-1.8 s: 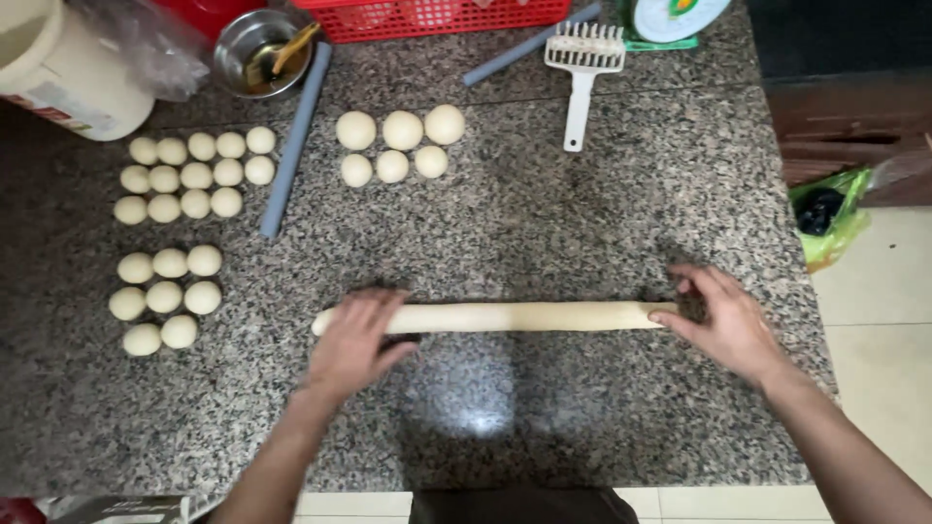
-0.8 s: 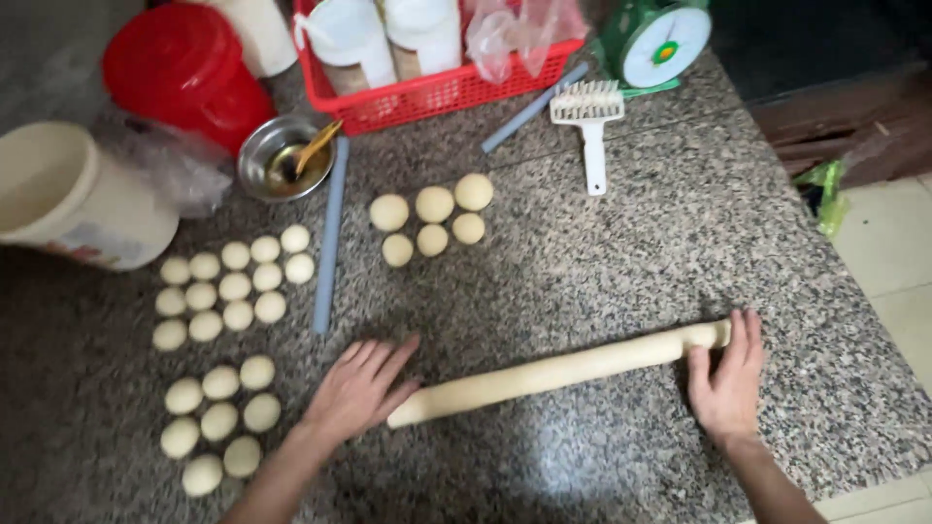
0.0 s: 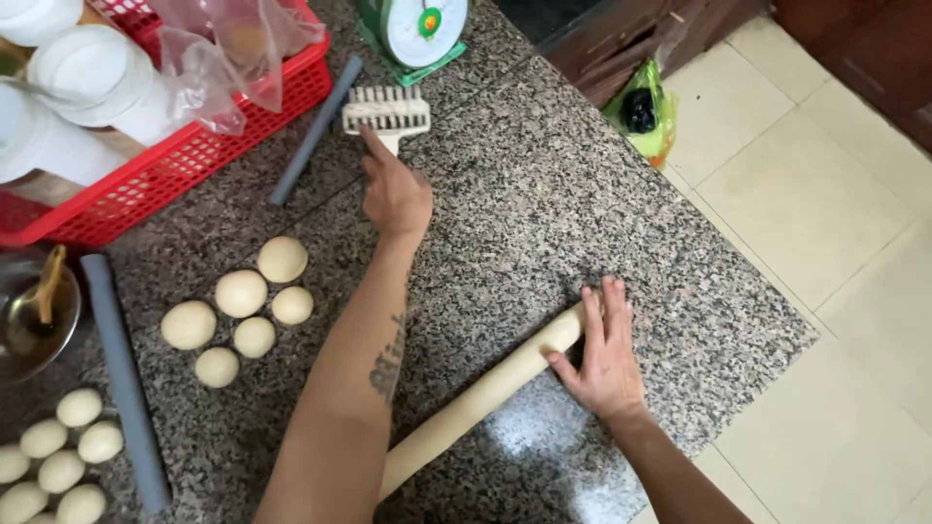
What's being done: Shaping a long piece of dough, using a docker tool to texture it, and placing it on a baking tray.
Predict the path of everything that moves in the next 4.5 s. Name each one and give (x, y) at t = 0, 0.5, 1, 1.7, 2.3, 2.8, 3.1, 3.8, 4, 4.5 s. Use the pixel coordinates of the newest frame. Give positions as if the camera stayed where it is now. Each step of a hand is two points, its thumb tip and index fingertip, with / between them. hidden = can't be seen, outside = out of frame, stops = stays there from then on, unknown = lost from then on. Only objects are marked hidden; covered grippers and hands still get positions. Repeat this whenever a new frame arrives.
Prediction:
white spiked dough docker: (387, 127) (324, 404) outside outside outside (374, 518) (406, 523) (489, 446) (499, 421) (524, 376)
left hand: (411, 173)/(362, 128) (294, 483)/(296, 425) outside outside outside outside outside (474, 471)/(478, 477) (470, 466)/(476, 487) (506, 438)/(508, 469)
right hand: (539, 352)/(580, 285) (537, 351)/(563, 290) outside/(337, 478) outside/(366, 482) (451, 496)/(422, 442) (489, 469)/(459, 417) (510, 451)/(478, 400) (546, 388)/(517, 347) (565, 379)/(535, 334) (592, 355)/(560, 297)

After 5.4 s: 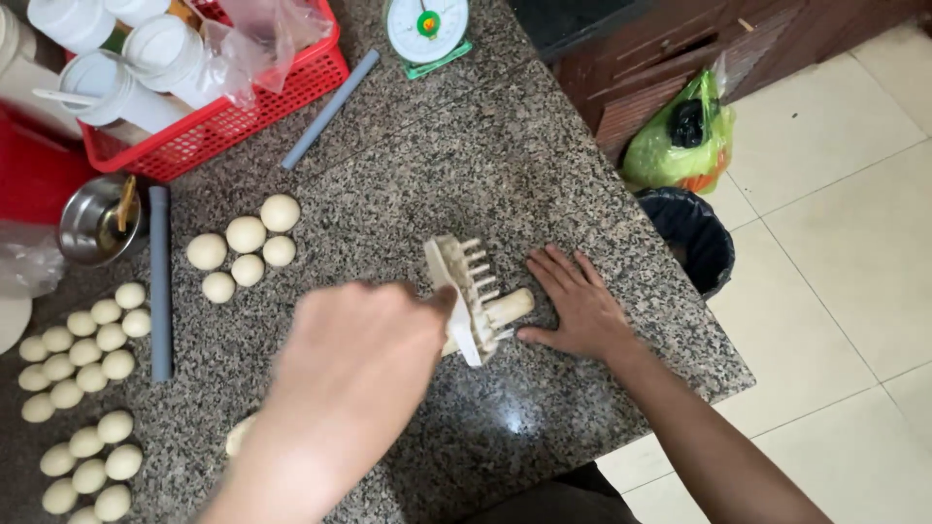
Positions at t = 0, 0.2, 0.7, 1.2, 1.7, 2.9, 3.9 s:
white spiked dough docker: (459, 303) (465, 341) (491, 324) (513, 296) (469, 298) (203, 472) (262, 441)
left hand: (408, 324)/(405, 314) (446, 322)/(431, 323) (454, 305)/(451, 329) (489, 299)/(454, 299) (423, 321)/(445, 287) (155, 492)/(171, 495) (223, 446)/(223, 448)
right hand: (516, 339)/(530, 257) (531, 302)/(533, 254) (543, 283)/(540, 247) (549, 285)/(547, 246) (569, 280)/(569, 242) (326, 352)/(317, 339) (413, 323)/(406, 311)

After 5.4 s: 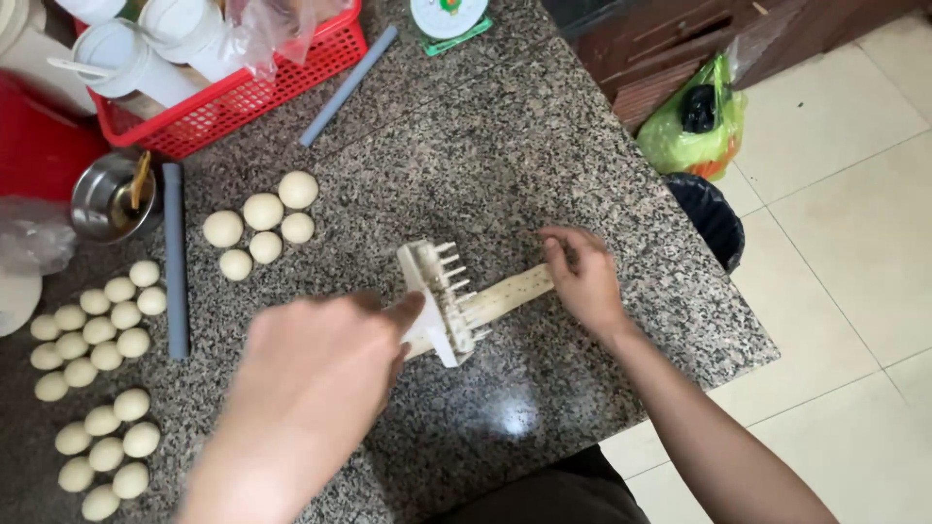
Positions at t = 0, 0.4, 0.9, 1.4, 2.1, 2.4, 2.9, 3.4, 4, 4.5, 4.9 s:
white spiked dough docker: (433, 306) (470, 293) (499, 275) (535, 279) (511, 264) (294, 336) (203, 439) (188, 423) (297, 407) (364, 393) (407, 372)
left hand: (368, 333)/(384, 334) (415, 311)/(417, 311) (460, 282)/(440, 288) (499, 273)/(497, 288) (473, 277)/(485, 253) (209, 419)/(238, 383) (129, 481)/(140, 493) (102, 480)/(141, 480) (249, 424)/(254, 424) (339, 402)/(333, 397) (377, 368)/(382, 378)
right hand: (549, 241)/(538, 233) (585, 251)/(578, 237) (600, 253)/(595, 241) (595, 266)/(592, 253) (608, 260)/(601, 252) (534, 243)/(527, 230) (373, 303)/(369, 300) (389, 309)/(382, 298) (429, 308)/(419, 295) (475, 284)/(464, 275) (512, 271)/(500, 265)

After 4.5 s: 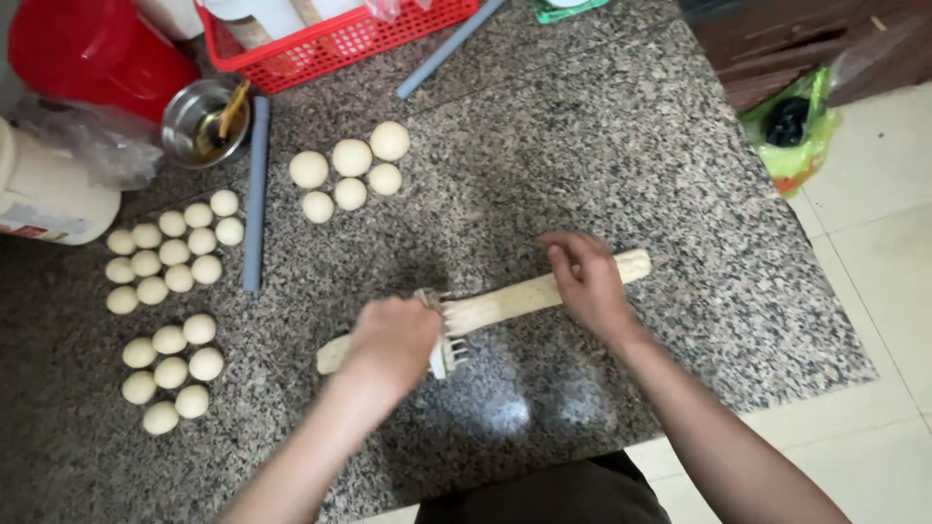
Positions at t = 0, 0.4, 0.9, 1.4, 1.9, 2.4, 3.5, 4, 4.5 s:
white spiked dough docker: (437, 338) (489, 323) (539, 301) (578, 265) (667, 232) (737, 211) (429, 99) outside (481, 8)
left hand: (413, 342)/(407, 337) (454, 315)/(454, 327) (486, 296)/(486, 305) (522, 267)/(512, 274) (581, 237)/(568, 245) (627, 227)/(613, 229) (404, 148)/(392, 130) (472, 42)/(467, 15) (386, 214)/(376, 176)
right hand: (553, 252)/(543, 242) (593, 246)/(580, 238) (640, 238)/(628, 230) (679, 230)/(681, 211) (671, 252)/(683, 215) (675, 253)/(689, 219) (678, 226)/(688, 209) (681, 223)/(684, 205) (693, 217)/(693, 206)

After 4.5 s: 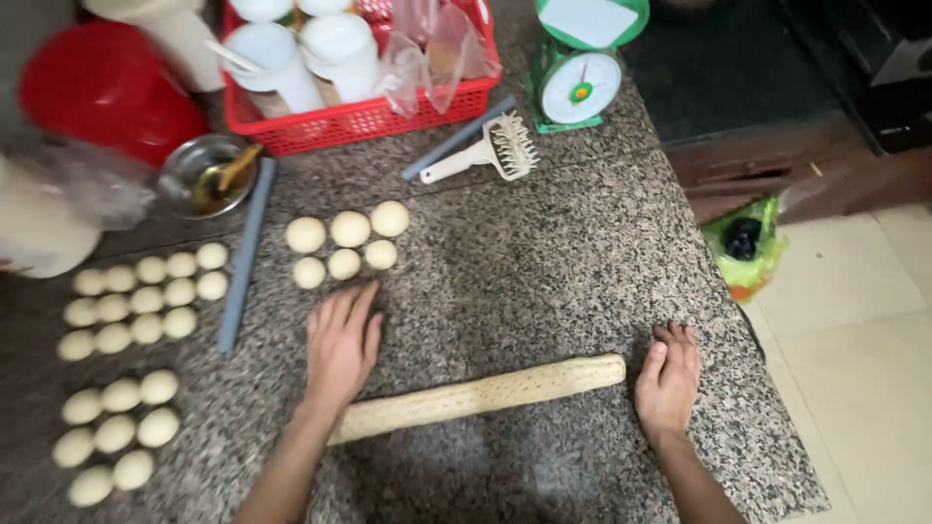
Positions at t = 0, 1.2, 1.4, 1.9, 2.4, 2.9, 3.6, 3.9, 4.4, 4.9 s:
left hand: (377, 320)/(373, 283) outside outside outside unknown
right hand: (659, 345)/(657, 333) outside outside unknown

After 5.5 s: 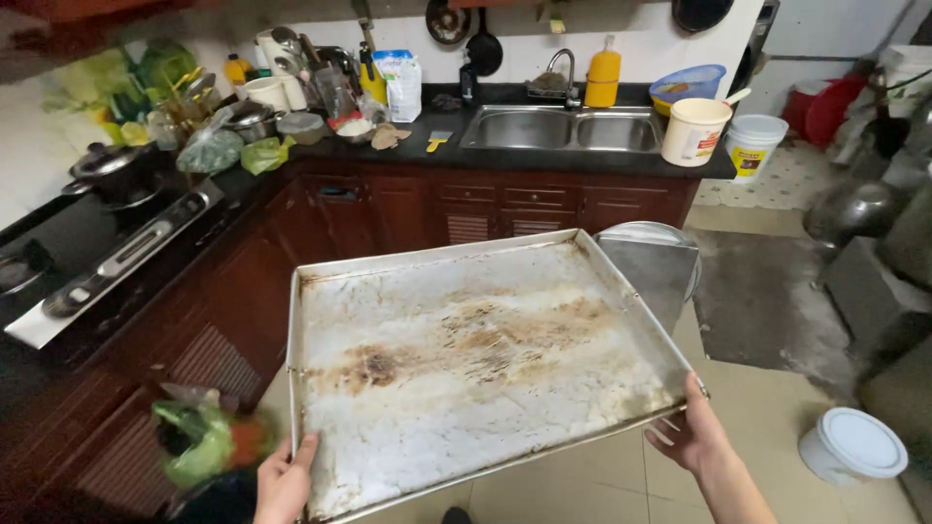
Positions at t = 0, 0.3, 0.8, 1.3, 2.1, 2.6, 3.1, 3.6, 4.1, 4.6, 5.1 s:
stained metal baking tray: (481, 357) (488, 288) (520, 214) (520, 186) (520, 177) (492, 171) (399, 124) hidden hidden hidden hidden
left hand: (311, 443)/(307, 439) (342, 350)/(342, 349) (399, 237)/(399, 239) (416, 208)/(418, 211) (412, 193)/(414, 190) (398, 160)/(397, 175) (237, 207)/(250, 203) outside unknown
right hand: (694, 373)/(667, 392) (675, 304)/(654, 329) (645, 248)/(659, 273) (618, 227)/(627, 252) (612, 228)/(617, 256) (578, 169)/(582, 173) (295, 184)/(265, 181) outside unknown

